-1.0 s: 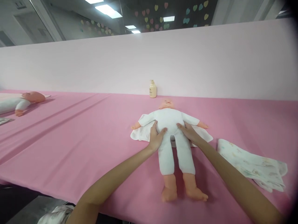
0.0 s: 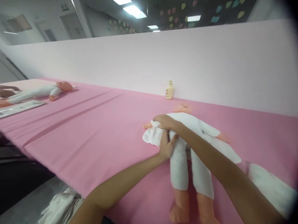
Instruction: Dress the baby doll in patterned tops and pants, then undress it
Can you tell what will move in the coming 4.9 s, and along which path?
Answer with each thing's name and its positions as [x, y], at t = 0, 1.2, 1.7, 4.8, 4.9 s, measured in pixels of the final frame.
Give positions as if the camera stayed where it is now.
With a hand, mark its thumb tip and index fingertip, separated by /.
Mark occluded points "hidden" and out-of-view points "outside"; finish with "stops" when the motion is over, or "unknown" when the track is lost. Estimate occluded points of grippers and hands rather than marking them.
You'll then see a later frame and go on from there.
baby doll with white cloth body: [187, 136] [192, 135] [190, 135] [182, 142] [182, 142]
white patterned baby top: [191, 142] [188, 143] [189, 143] [177, 133] [177, 133]
left hand: [176, 134]/[173, 127] [163, 125]/[157, 117] [162, 116]/[162, 110] [180, 110]/[177, 115] [183, 111]/[182, 115]
right hand: [159, 125]/[153, 123] [168, 110]/[171, 108] [167, 114]/[168, 111] [185, 113]/[184, 117] [185, 113]/[184, 117]

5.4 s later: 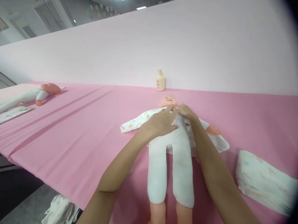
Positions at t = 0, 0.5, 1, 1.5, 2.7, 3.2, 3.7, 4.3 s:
baby doll with white cloth body: [169, 138] [174, 139] [174, 138] [175, 139] [173, 137] [172, 137] [168, 137] [167, 139]
white patterned baby top: [165, 124] [164, 134] [163, 125] [163, 125] hidden hidden [164, 125] [166, 125]
left hand: [177, 126]/[180, 113] [187, 125]/[190, 109] [193, 129]/[191, 117] [193, 130]/[192, 120] [196, 116]/[195, 111] [195, 114]/[198, 99] [188, 112]/[196, 102] [188, 114]/[190, 106]
right hand: [175, 108]/[176, 112] [180, 109]/[185, 114] [199, 112]/[199, 113] [198, 108]/[195, 106] unknown

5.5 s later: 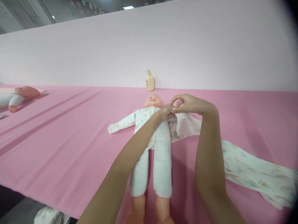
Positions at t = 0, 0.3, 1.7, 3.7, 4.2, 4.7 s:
baby doll with white cloth body: [157, 136] [157, 137] [156, 134] [160, 132] [163, 129] [165, 131]
white patterned baby top: [151, 123] hidden [153, 123] [159, 121] [162, 119] [168, 131]
right hand: [174, 112]/[171, 107] [188, 101]/[189, 100] unknown

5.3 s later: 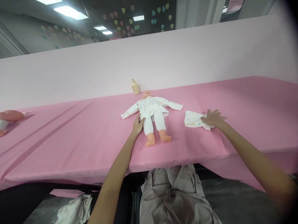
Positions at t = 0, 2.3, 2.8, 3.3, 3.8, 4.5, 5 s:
white patterned baby pants: [198, 120] [146, 117] [149, 113] [152, 112] [148, 94] [160, 121] [156, 117]
right hand: [201, 117]/[208, 113] [150, 121]/[146, 113] [158, 115]/[157, 114] [172, 99]/[177, 98] [157, 78]/[162, 69] [173, 75]/[175, 71] [161, 90]/[161, 89]

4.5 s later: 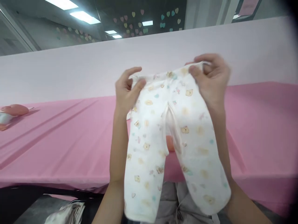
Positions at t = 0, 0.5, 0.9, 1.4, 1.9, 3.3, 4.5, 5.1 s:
white patterned baby pants: [170, 128] [163, 122] [164, 123] [160, 121] [165, 122] [165, 114] [163, 114] [167, 115]
left hand: [145, 82]/[142, 74] [157, 90]/[154, 88] [164, 95]/[160, 93] [157, 90]/[154, 95] [154, 92]/[154, 94] [153, 94]/[159, 89] unknown
right hand: [190, 70]/[193, 65] [170, 90]/[171, 88] [163, 96]/[168, 99] [162, 103]/[165, 97] [165, 105]/[159, 100] [165, 94]/[161, 96] [165, 102]/[161, 97] [166, 107]/[161, 100]

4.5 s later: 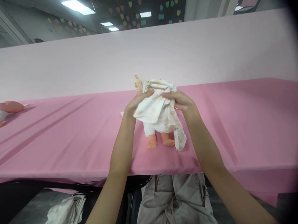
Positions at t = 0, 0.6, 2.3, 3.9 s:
white patterned baby top: [178, 106] [178, 106] [152, 105] [151, 105]
white patterned baby pants: [160, 110] [164, 111] hidden [180, 105]

